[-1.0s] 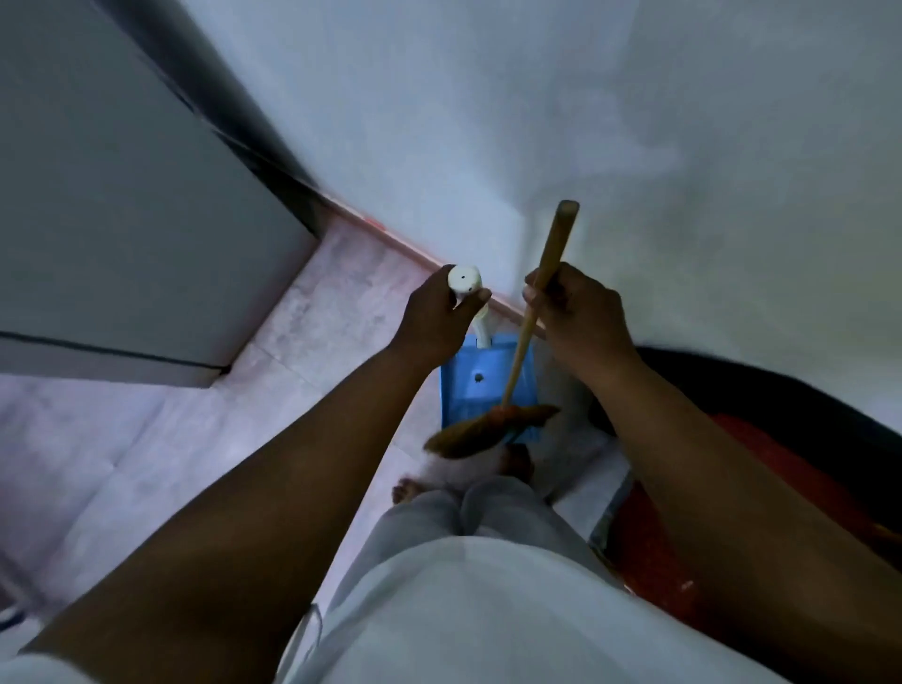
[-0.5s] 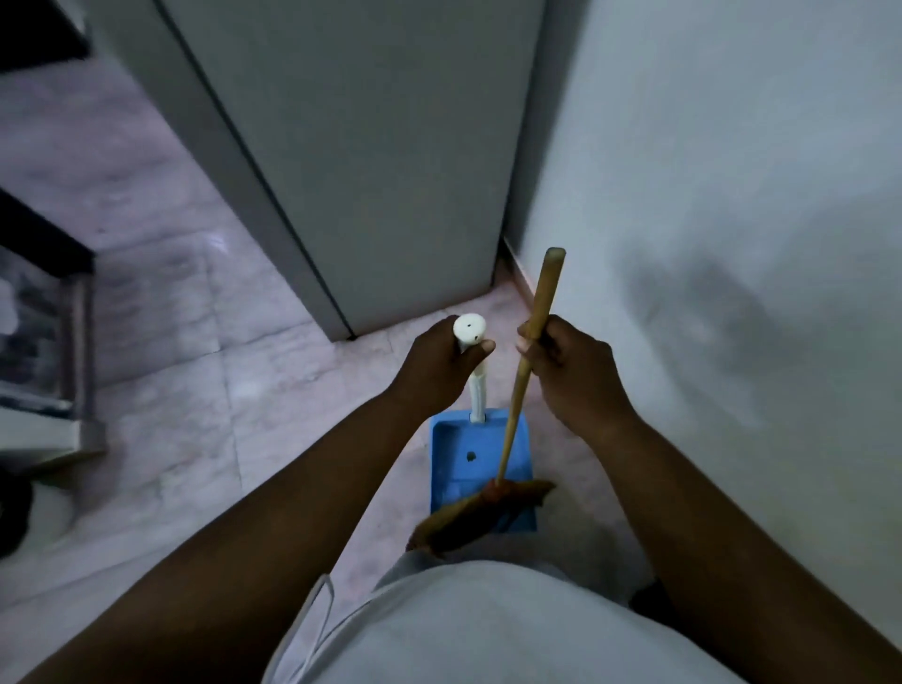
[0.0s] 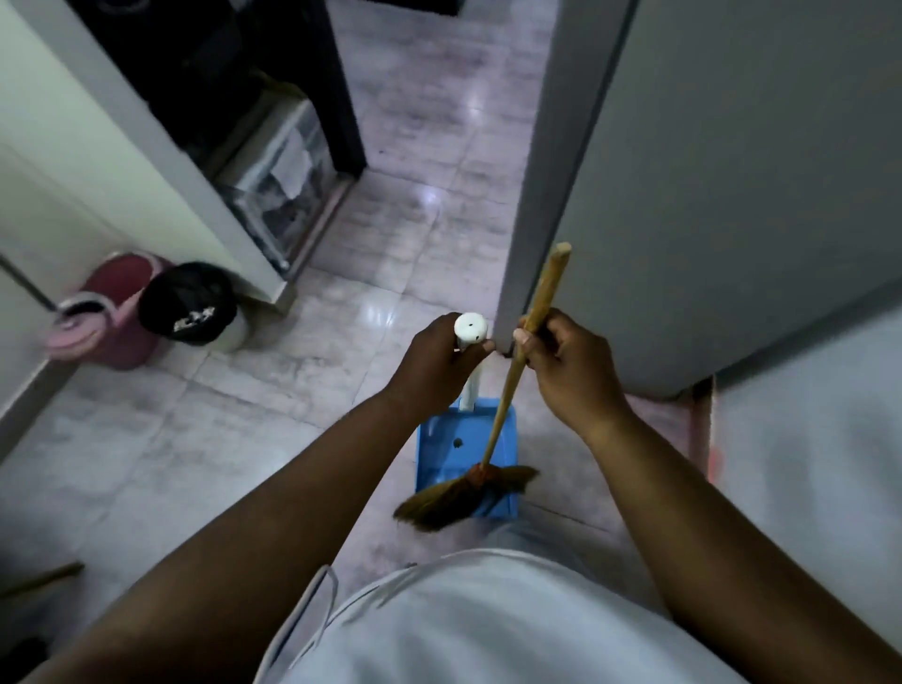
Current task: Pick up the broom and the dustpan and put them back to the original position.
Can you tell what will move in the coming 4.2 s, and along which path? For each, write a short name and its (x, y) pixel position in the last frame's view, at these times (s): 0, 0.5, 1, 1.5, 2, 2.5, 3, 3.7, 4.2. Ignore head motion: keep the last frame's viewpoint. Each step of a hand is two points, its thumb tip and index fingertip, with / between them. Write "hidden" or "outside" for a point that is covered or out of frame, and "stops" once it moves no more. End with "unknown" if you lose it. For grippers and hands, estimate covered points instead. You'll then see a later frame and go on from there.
wooden-handled straw broom: (505, 403) (337, 343) (46, 397) outside outside outside outside outside outside
blue dustpan with white handle: (467, 434) (332, 390) (55, 451) outside outside outside outside outside outside
left hand: (483, 342)/(472, 334) (288, 318)/(278, 321) outside outside outside outside outside outside outside
right hand: (512, 325)/(509, 328) (304, 284)/(303, 287) outside outside outside outside outside outside outside

